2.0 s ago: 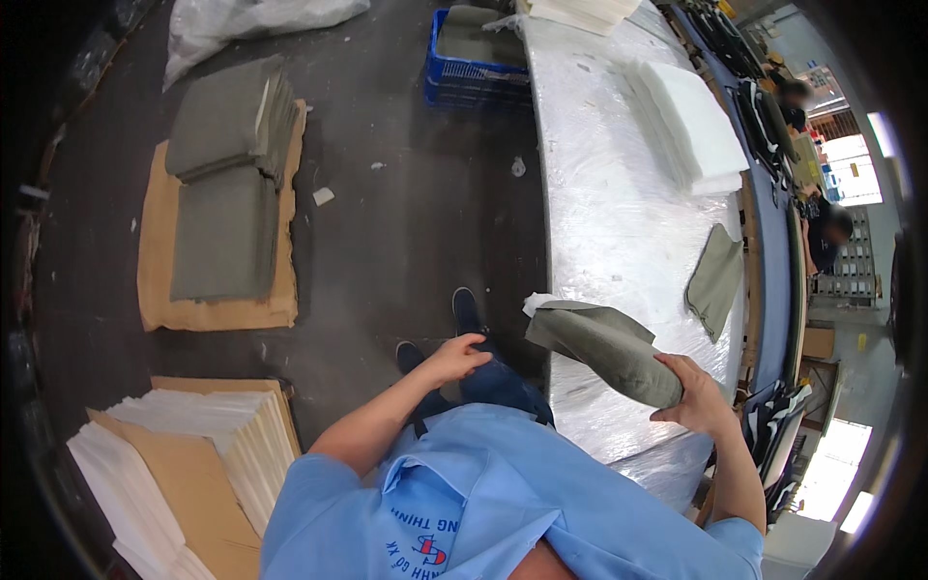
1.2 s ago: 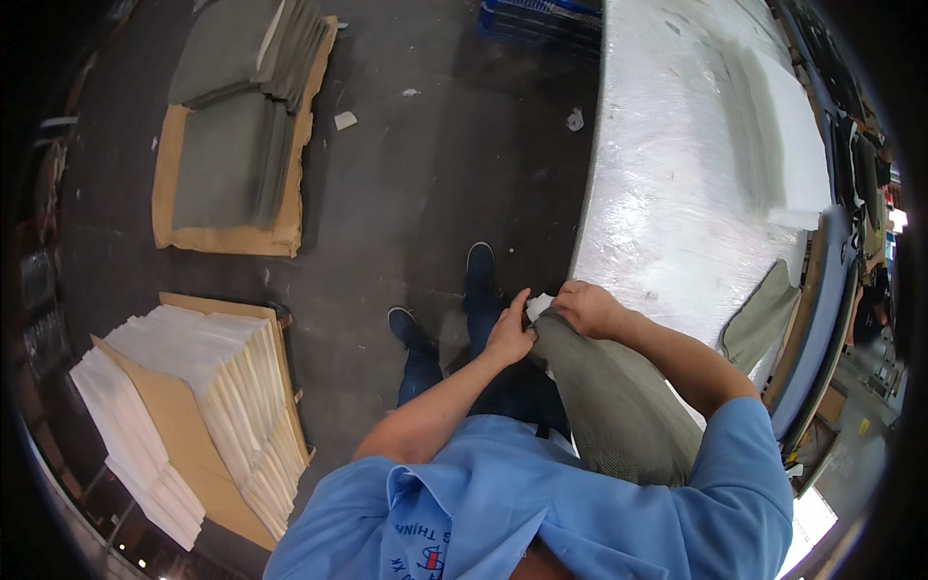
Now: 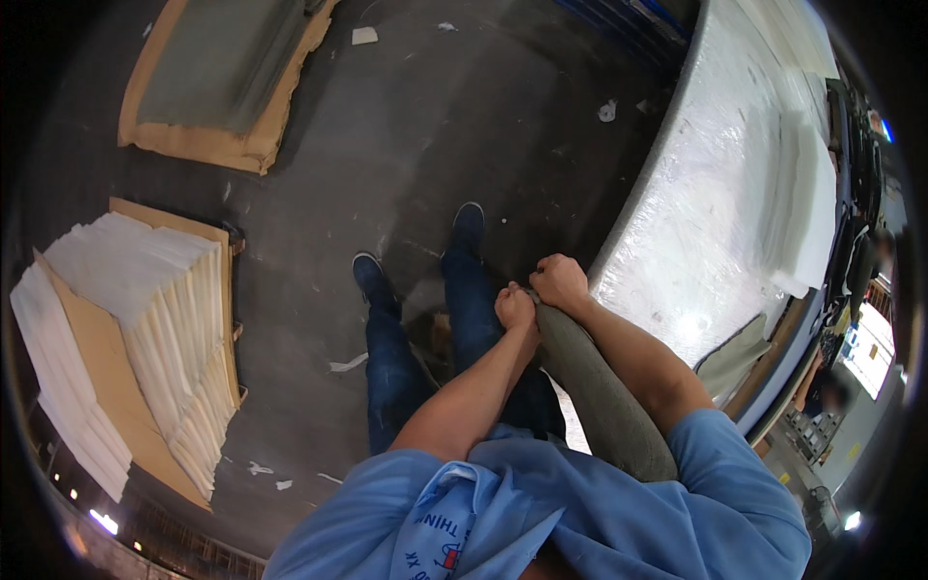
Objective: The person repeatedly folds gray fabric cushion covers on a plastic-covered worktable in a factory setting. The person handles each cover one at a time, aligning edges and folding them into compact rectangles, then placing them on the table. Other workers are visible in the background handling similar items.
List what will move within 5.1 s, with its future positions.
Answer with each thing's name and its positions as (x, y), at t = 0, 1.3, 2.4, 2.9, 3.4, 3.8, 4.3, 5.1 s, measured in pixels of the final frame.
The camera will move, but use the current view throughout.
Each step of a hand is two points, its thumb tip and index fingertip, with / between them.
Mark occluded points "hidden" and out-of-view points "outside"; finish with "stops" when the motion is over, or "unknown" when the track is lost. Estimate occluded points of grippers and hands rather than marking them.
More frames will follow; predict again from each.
cushion in gray-green fabric cover: (602, 399) (595, 413) (569, 429) (527, 451) (538, 450) (534, 443) (518, 440) (512, 432)
left hand: (511, 277)/(522, 288) (509, 294)/(528, 302) (493, 294)/(498, 311) (505, 272)/(504, 282) (556, 363)/(528, 321) (559, 329)/(549, 273) (584, 323)/(580, 315) (593, 300)/(586, 294)
right hand: (535, 274)/(539, 269) (532, 283)/(537, 287) (516, 288)/(520, 289) (514, 274)/(517, 277) (527, 273)/(535, 281) (591, 343)/(597, 336) (601, 357)/(599, 359) (603, 346)/(599, 345)

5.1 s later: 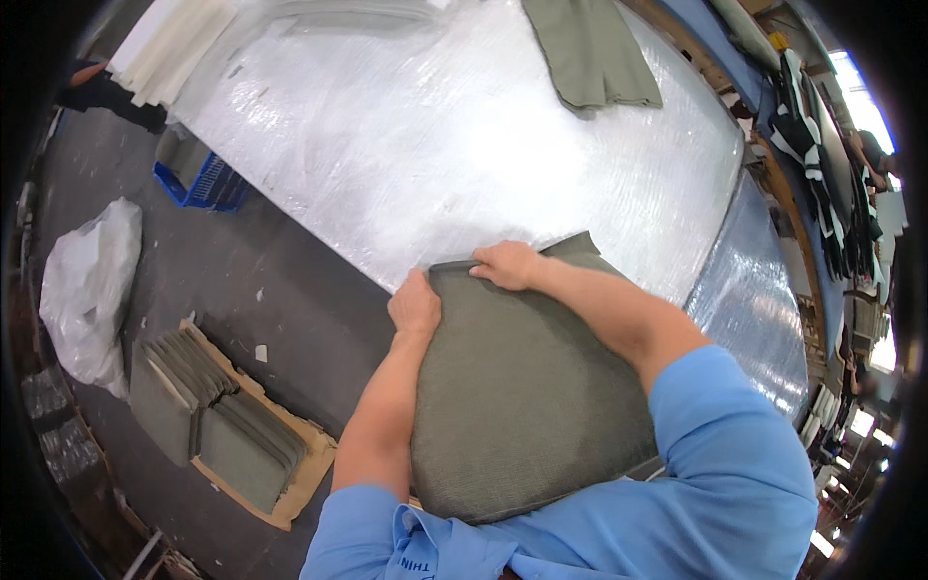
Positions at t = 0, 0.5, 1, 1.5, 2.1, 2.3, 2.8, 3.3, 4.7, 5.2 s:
cushion in gray-green fabric cover: (529, 389) (530, 389) (573, 392) (546, 340) (559, 356) (562, 347) (548, 366) (546, 337) (520, 348) (493, 346)
left hand: (423, 279)/(419, 283) (424, 272)/(414, 282) (376, 430)/(422, 417) (330, 342)/(388, 323) (368, 408)/(371, 358) (383, 355)/(388, 322) (338, 327)/(369, 314) (356, 309)/(359, 274) (303, 350)/(349, 321) (350, 331)/(393, 307)
right hand: (473, 272)/(484, 265) (533, 254)/(534, 249) (717, 335)/(688, 340) (746, 254)/(690, 255) (714, 258)/(667, 257) (716, 270)/(675, 269) (709, 334)/(672, 322) (723, 317)/(685, 300) (663, 283)/(656, 282) (456, 418)/(422, 324)

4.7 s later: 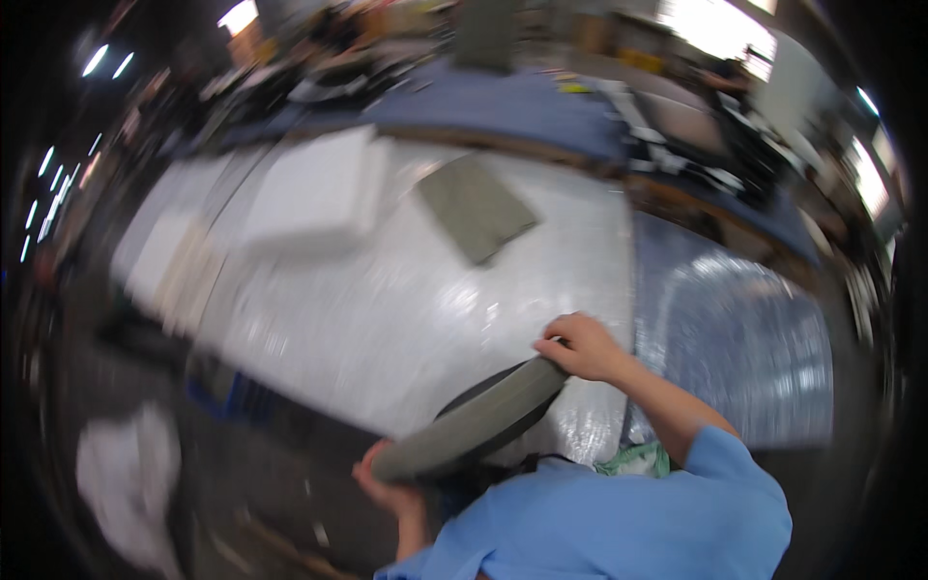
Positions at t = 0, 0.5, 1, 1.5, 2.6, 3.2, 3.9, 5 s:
cushion in gray-green fabric cover: (478, 423) (461, 427) (444, 449) (463, 439) (463, 376) (460, 385) (467, 374) (458, 364)
left hand: (352, 469)/(378, 446) (383, 461)/(407, 439) (389, 462)/(414, 440) (435, 457)/(440, 459) (405, 276)/(422, 274) (415, 297)/(415, 294) (398, 254)/(406, 259) (380, 233)/(390, 245)
right hand: (539, 345)/(548, 347) (445, 467)/(409, 421) (408, 486)/(369, 463) (433, 479)/(385, 454) (536, 435)/(521, 403) (447, 274)/(435, 239) (434, 255)/(423, 265) (417, 252)/(414, 265)

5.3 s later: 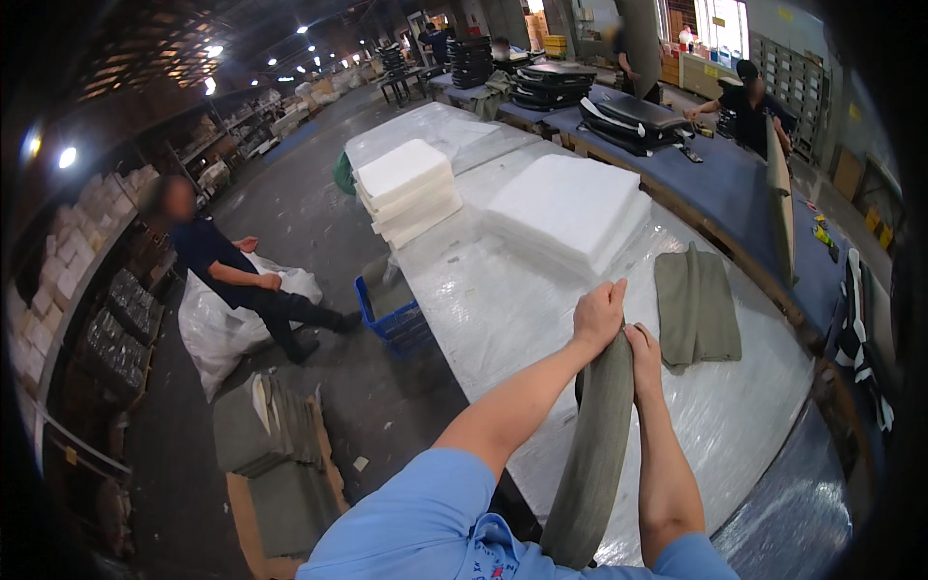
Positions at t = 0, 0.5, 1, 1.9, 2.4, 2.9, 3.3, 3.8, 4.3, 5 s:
left hand: (622, 279)/(614, 301) (615, 274)/(616, 301) (638, 329)/(633, 337) (641, 343)/(631, 331) (607, 330)/(607, 309) (582, 320)/(587, 320) (578, 298)/(582, 307) (613, 282)/(602, 303) (590, 275)/(600, 307) (626, 329)/(619, 346)
right hand: (628, 326)/(622, 338) (628, 327)/(623, 333) (650, 315)/(647, 332) (632, 290)/(642, 306) (636, 329)/(636, 326) (622, 320)/(615, 314) (611, 313)/(601, 327) (615, 319)/(613, 336) (624, 314)/(617, 319) (598, 290)/(610, 306)

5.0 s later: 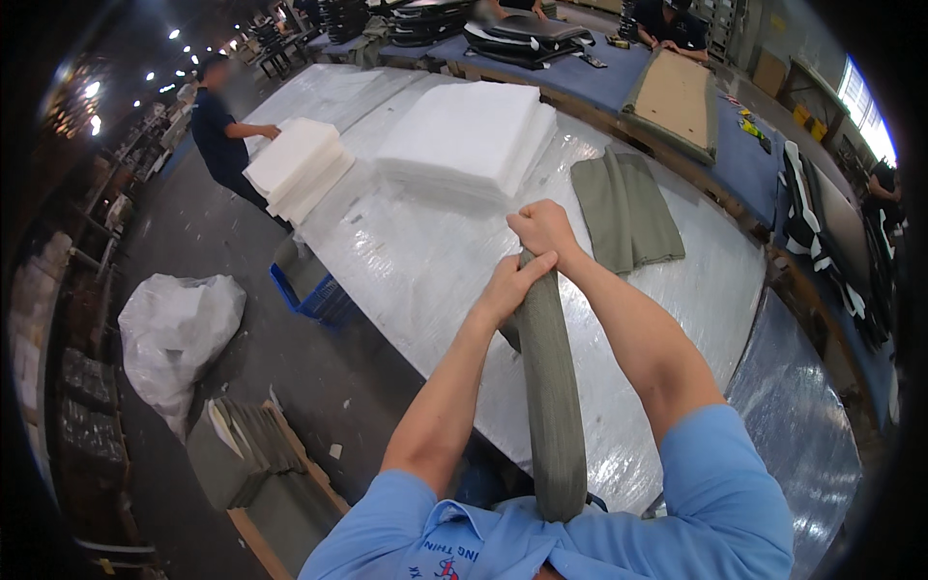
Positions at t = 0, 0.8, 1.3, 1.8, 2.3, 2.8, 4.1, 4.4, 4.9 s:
cushion in gray-green fabric cover: (551, 384) (526, 374) (527, 350) (521, 384) (548, 451) (536, 437) (494, 453) (492, 462) (500, 457)
left hand: (553, 255)/(549, 273) (486, 245)/(503, 249) (456, 212)/(480, 221) (422, 274)/(455, 276) (523, 356)/(527, 364) (517, 383)/(513, 375) (522, 387)/(519, 378) (522, 383)/(515, 380) (529, 368)/(518, 367)
right hand: (512, 217)/(530, 232) (584, 305)/(589, 296) (549, 448)/(587, 405) (562, 470)/(583, 439) (548, 522)/(562, 485) (501, 494)/(520, 457) (551, 401)/(556, 403) (551, 398)/(556, 403) (556, 387)/(555, 392)

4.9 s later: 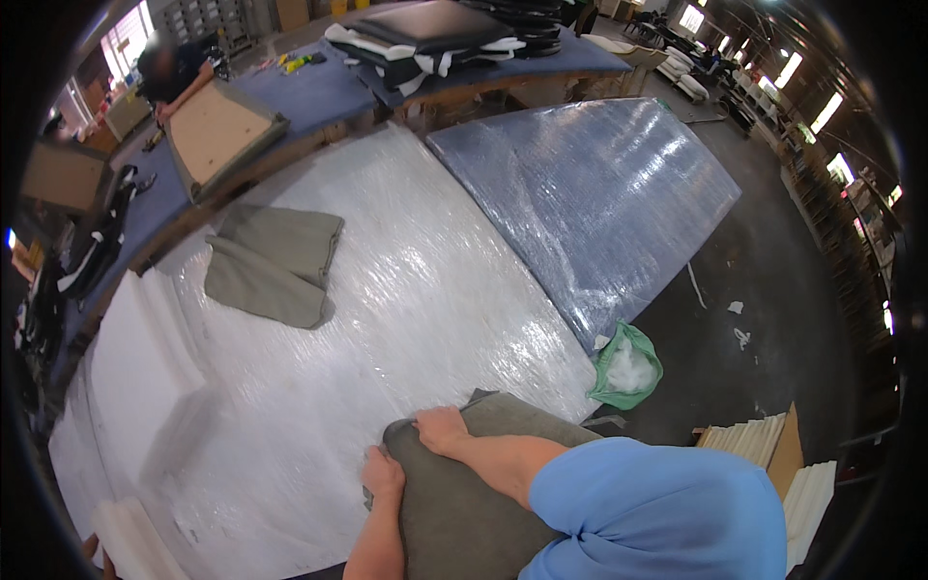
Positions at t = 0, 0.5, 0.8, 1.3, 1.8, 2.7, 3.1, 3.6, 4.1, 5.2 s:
cushion in gray-green fabric cover: (476, 500) (494, 502) (491, 501) (493, 499) (498, 498) (496, 498) (482, 486) (434, 449) (470, 415) (444, 398)
left hand: (385, 445)/(381, 454) (385, 443)/(378, 452) (385, 452)/(379, 465) (377, 448)/(371, 460) (394, 504)/(388, 516) (377, 490)/(374, 505) (372, 530)/(395, 518) (384, 461)/(327, 393) (478, 378)/(400, 332) (467, 378)/(395, 323)
right hand: (415, 425)/(421, 425) (434, 424)/(437, 413) (449, 405)/(459, 402) (446, 402)/(454, 396) (491, 427)/(516, 407) (478, 392)/(499, 389) (503, 416)/(509, 420) (481, 409)/(481, 387) (489, 411)/(476, 383) (436, 252)/(421, 243)

